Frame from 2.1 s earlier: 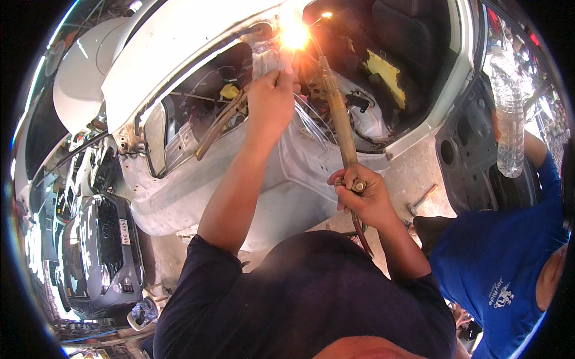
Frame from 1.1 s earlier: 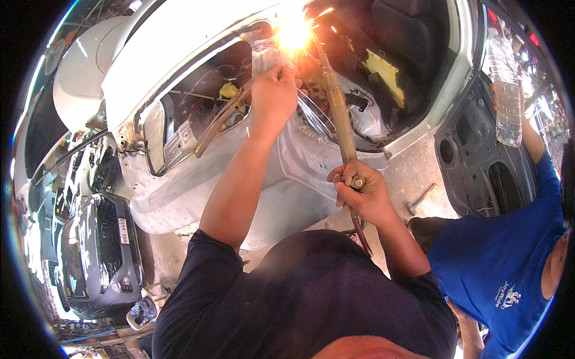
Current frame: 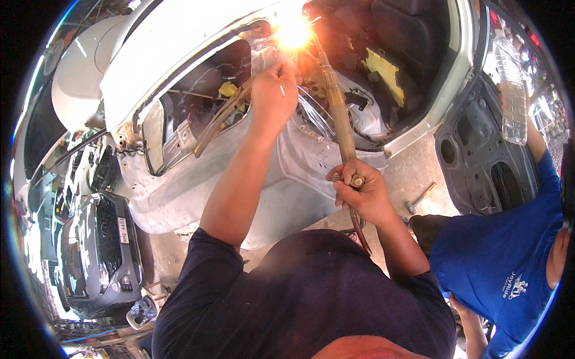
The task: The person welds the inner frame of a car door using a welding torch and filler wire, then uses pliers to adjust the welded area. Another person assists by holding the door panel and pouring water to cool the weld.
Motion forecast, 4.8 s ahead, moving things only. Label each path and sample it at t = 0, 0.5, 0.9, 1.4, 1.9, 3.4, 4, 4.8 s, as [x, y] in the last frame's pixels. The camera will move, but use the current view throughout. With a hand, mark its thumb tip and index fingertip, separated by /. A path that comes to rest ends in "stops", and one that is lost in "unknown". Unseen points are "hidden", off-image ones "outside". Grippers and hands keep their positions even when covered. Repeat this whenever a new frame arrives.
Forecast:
brass gas welding torch: [341, 121] [341, 121] [342, 122] [343, 122] [343, 122] [385, 135] [255, 216] [214, 248]
bunch of thin filler wires: [308, 108] [310, 106] [311, 107] [312, 106] [313, 106] [291, 143] [252, 232] [207, 260]
rusty locking pliers: hidden hidden hidden hidden hidden [330, 79] [330, 79] [317, 74]
left hand: [290, 66]/[299, 75] [288, 66]/[299, 72] [287, 67]/[300, 72] [288, 66]/[298, 73] [288, 65]/[301, 72] [274, 113]/[283, 121] [227, 199]/[237, 197] [179, 241]/[190, 236]
right hand: [336, 184]/[347, 183] [337, 184]/[347, 182] [337, 184]/[347, 183] [338, 184]/[348, 183] [338, 185]/[349, 183] [367, 227]/[378, 227] [311, 245]/[290, 214] [329, 86]/[332, 79]

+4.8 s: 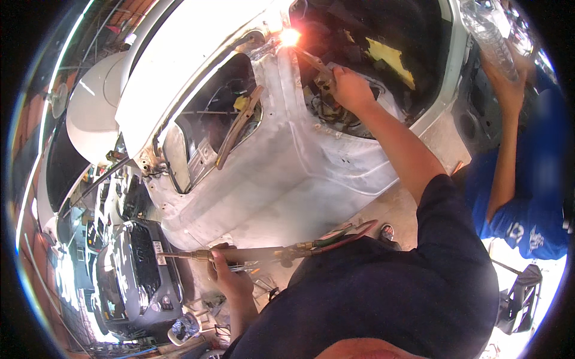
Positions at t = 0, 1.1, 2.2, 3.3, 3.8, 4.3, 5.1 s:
brass gas welding torch: [247, 255] [239, 249] [262, 301] [260, 335] [247, 322] [228, 306] [210, 287]
bunch of thin filler wires: [241, 267] [239, 261] [272, 309] [269, 341] [256, 328] [236, 313] [216, 294]
rusty locking pliers: [321, 71] [386, 174] [413, 212] [418, 271] [378, 255] [193, 201] [194, 167]
left hand: [212, 252]/[222, 245] [213, 244]/[222, 240] [240, 302]/[246, 294] [243, 335]/[250, 332] [232, 320]/[237, 320] [214, 303]/[219, 302] [200, 283]/[204, 282]
right hand: [335, 81]/[337, 73] [390, 201]/[385, 180] [415, 223]/[415, 218] [415, 263]/[414, 261] [391, 259]/[385, 249] [235, 187]/[201, 171] [218, 153]/[200, 141]

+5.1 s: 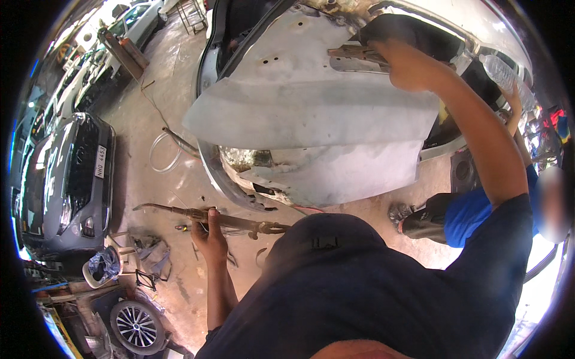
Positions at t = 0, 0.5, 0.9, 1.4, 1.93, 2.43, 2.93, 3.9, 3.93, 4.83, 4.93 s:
brass gas welding torch: [223, 220] [223, 225] [228, 226] [229, 223] [226, 226] [227, 224] [230, 225] [237, 225] stops
bunch of thin filler wires: [230, 232] [232, 237] [234, 237] [237, 235] [236, 238] [238, 238] [240, 237] [246, 239] stops
rusty locking pliers: [358, 56] [357, 54] [361, 48] [368, 44] [381, 55] [374, 109] [361, 193] [375, 47] [375, 47] [366, 42] [364, 41]
left hand: [211, 210]/[213, 210] [211, 216]/[214, 215] [216, 216]/[218, 218] [222, 213]/[222, 215] [220, 217]/[220, 217] [223, 216]/[223, 217] [222, 217]/[223, 218] [232, 216]/[230, 216] stops
right hand: [396, 68]/[374, 43] [387, 62]/[378, 50] [390, 60]/[384, 47] [387, 55]/[386, 48] [410, 63]/[402, 42] [389, 128]/[386, 110] [369, 220]/[344, 197] [404, 73]/[392, 41] [404, 73]/[393, 43] [392, 62]/[389, 49] [392, 58]/[387, 47]

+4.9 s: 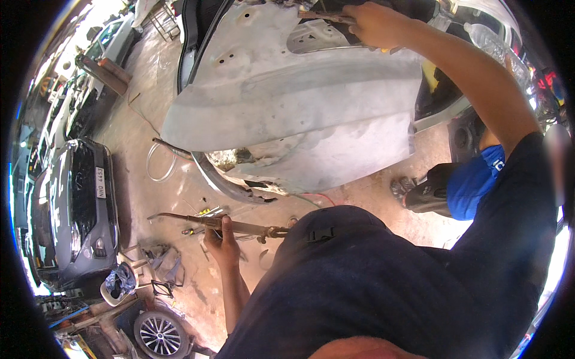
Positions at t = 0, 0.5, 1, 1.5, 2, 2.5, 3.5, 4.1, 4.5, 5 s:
brass gas welding torch: [232, 226] [236, 223] [237, 227] [236, 225] [234, 214] [260, 199] [358, 231] [359, 183] hidden hidden
bunch of thin filler wires: [243, 238] [248, 236] [248, 238] [245, 242] [242, 245] [246, 261] [251, 282] [217, 264] [230, 264] [234, 275]
rusty locking pliers: [329, 17] [329, 18] [339, 34] [314, 31] [399, 55] stops
left hand: [224, 218]/[224, 217] [231, 216]/[230, 215] [232, 219]/[233, 219] [232, 216]/[233, 216] [216, 203]/[218, 204] [248, 188]/[246, 183] [243, 256]/[244, 264] [228, 239]/[219, 244] [231, 277]/[228, 277] [243, 281]/[234, 284]
right hand: [362, 30]/[356, 19] [367, 24]/[345, 9] [365, 28]/[350, 15] [322, 42]/[321, 25] [356, 188]/[350, 173] [378, 203]/[377, 189] [371, 252]/[367, 243] [352, 202]/[360, 192] [338, 164]/[342, 157] [333, 151]/[337, 143]

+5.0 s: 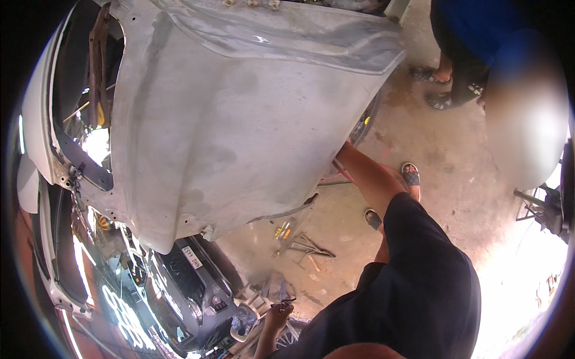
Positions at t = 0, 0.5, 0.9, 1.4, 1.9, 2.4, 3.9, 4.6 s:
bunch of thin filler wires: [284, 303] [292, 299] [299, 295] [308, 290] [314, 283] [301, 224] [306, 228] hidden
left hand: [291, 307]/[289, 309] [296, 297]/[293, 300] [300, 297]/[297, 300] [310, 270]/[305, 274] [321, 260]/[311, 254] [317, 239]/[307, 228] [317, 243]/[310, 232] [352, 144]/[308, 133]
right hand: [310, 129]/[310, 116] [414, 115]/[421, 110] [383, 59]/[388, 58] [389, 71]/[395, 69] [398, 138]/[401, 124] [463, 166]/[470, 156] unknown

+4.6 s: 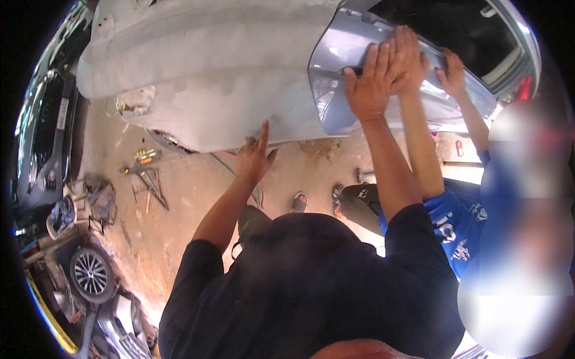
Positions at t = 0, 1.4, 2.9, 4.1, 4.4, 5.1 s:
bunch of thin filler wires: hidden [248, 246] [287, 158] [274, 169] [308, 170] hidden
gray car door: [395, 81] [376, 75] [392, 83] [432, 186] [437, 198] [437, 198]
left hand: [275, 150]/[263, 121] [231, 221]/[233, 231] [259, 142]/[266, 138] [272, 183]/[272, 182] [307, 175]/[300, 174] [301, 149]/[295, 149]
right hand: [346, 70]/[373, 47] [301, 153]/[307, 151] [347, 104]/[351, 82] [391, 279]/[393, 267] [347, 243]/[349, 238] [385, 237]/[378, 233]

